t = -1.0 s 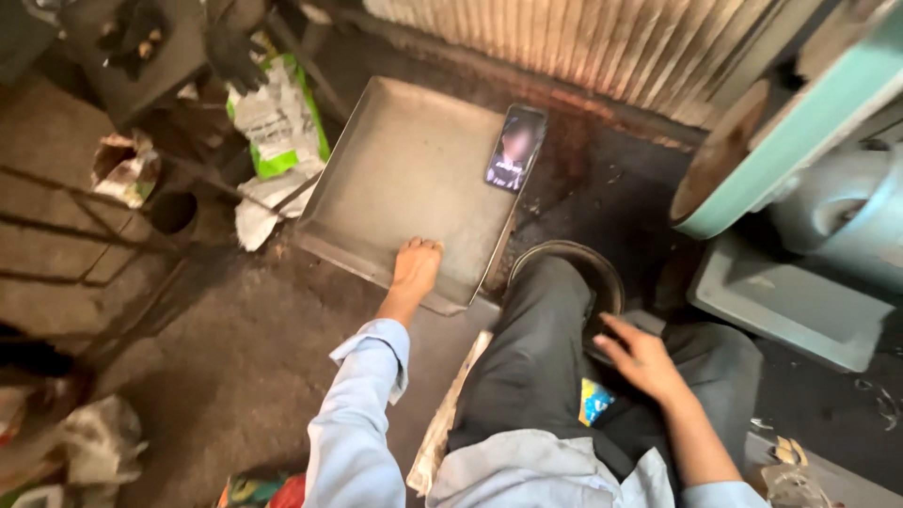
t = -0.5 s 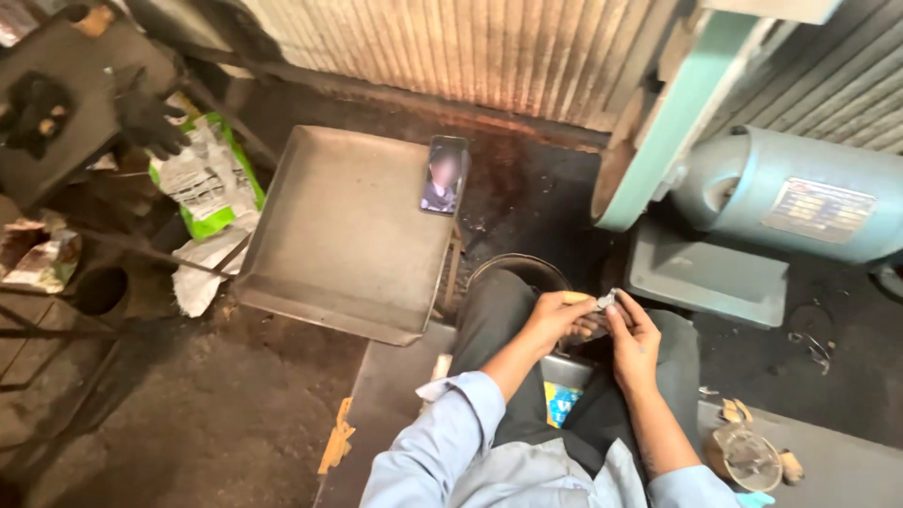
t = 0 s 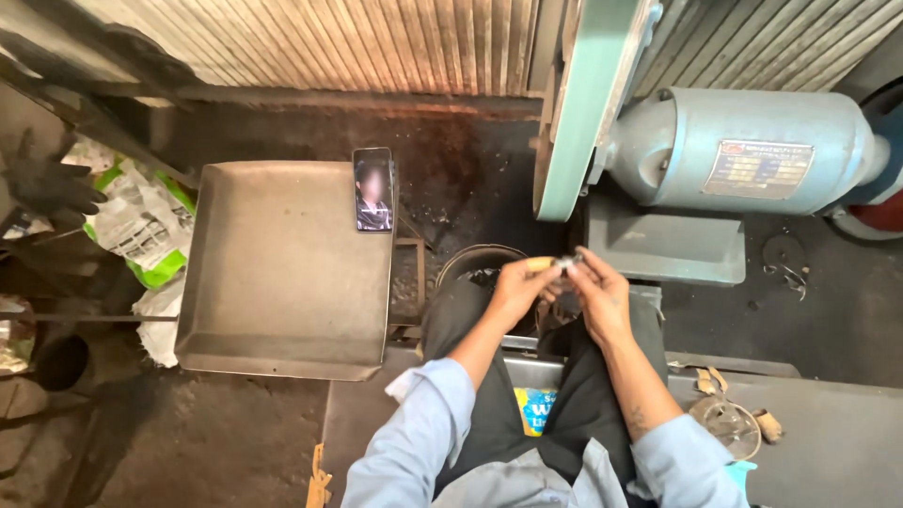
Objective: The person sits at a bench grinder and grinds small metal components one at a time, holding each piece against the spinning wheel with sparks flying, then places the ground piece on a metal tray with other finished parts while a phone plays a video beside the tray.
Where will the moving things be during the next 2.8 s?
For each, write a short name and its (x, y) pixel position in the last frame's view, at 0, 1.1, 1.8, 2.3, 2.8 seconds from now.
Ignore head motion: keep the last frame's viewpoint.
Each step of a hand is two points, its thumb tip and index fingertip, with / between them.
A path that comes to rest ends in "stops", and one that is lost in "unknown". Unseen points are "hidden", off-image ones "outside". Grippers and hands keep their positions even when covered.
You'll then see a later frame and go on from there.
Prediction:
small metal component: (567, 264) (513, 283) (487, 361) (502, 360) (461, 326)
left hand: (556, 271)/(561, 264) (531, 284)/(519, 256) (504, 359)/(494, 329) (522, 360)/(509, 328) (478, 330)/(462, 303)
right hand: (573, 269)/(577, 247) (653, 282)/(671, 261) (673, 286)/(663, 296) (657, 273)/(652, 285) (665, 254)/(666, 261)

